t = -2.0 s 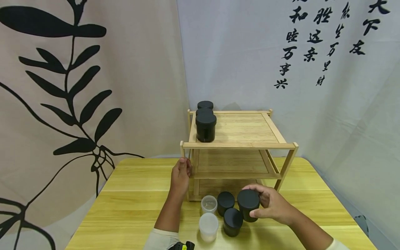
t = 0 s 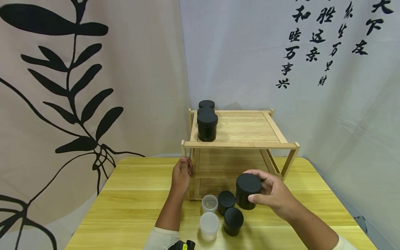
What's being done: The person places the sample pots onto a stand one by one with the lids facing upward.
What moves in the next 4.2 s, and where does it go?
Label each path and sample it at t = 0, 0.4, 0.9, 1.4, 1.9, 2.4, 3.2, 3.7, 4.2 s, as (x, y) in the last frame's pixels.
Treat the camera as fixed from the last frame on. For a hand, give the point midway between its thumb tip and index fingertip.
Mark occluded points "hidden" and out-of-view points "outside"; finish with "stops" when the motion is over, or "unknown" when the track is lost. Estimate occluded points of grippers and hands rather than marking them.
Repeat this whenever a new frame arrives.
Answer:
black lidded sample pot: (248, 191) (248, 187) (248, 182) (247, 179) (245, 174) (245, 168) (243, 155) (242, 141) (239, 129)
right hand: (242, 186) (242, 182) (242, 177) (242, 173) (239, 169) (240, 162) (238, 148) (237, 134) (236, 122)

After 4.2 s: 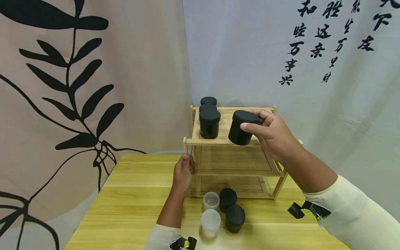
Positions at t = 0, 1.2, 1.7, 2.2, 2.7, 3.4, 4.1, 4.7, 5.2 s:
black lidded sample pot: (242, 127) (239, 107) (236, 104) (229, 108) (228, 105) stops
right hand: (239, 119) (233, 99) (230, 97) (225, 100) (224, 99) (224, 97) (224, 98) (224, 96) (227, 95)

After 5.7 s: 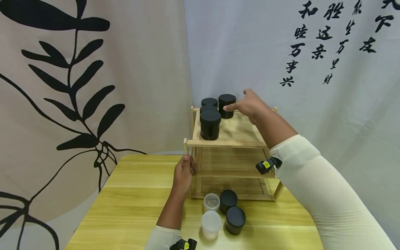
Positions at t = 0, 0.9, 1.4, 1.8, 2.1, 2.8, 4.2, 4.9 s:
right hand: (232, 98) (236, 109) (237, 115) (237, 121) (237, 126) (235, 138) (227, 179) (223, 194)

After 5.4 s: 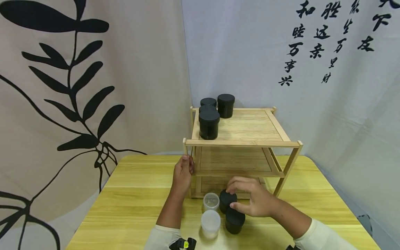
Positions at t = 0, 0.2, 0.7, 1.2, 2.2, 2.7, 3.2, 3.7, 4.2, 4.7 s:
black lidded sample pot: (234, 220) (234, 220) (234, 220) (234, 220) (234, 220) (235, 219) (235, 220) (235, 221) (240, 223) (245, 222)
right hand: (225, 199) (226, 200) (229, 203) (231, 207) (235, 214) (234, 218) (233, 218) (233, 219) (235, 219) (238, 219)

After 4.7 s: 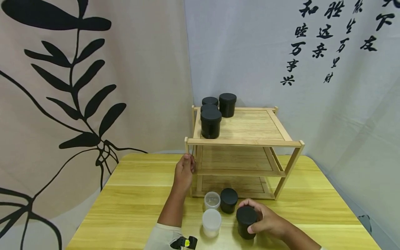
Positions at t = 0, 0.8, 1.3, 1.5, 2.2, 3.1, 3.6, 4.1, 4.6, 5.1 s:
black lidded sample pot: (246, 222) (251, 215) (252, 211) (253, 211) (254, 207) (254, 202) (254, 198) (252, 193) (250, 187) (250, 178)
right hand: (239, 218) (242, 211) (243, 207) (243, 206) (245, 201) (245, 196) (244, 192) (243, 187) (241, 181) (241, 173)

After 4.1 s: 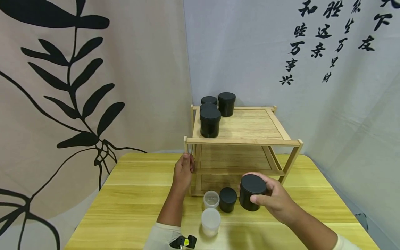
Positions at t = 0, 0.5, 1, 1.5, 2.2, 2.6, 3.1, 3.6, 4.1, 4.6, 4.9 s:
black lidded sample pot: (252, 192) (250, 186) (249, 178) (252, 169) (252, 161) (257, 154) (261, 143) (261, 133) (256, 124) (248, 115) (240, 113)
right hand: (242, 186) (241, 180) (240, 172) (244, 162) (244, 154) (248, 146) (254, 135) (255, 123) (248, 116) (239, 108) (233, 104)

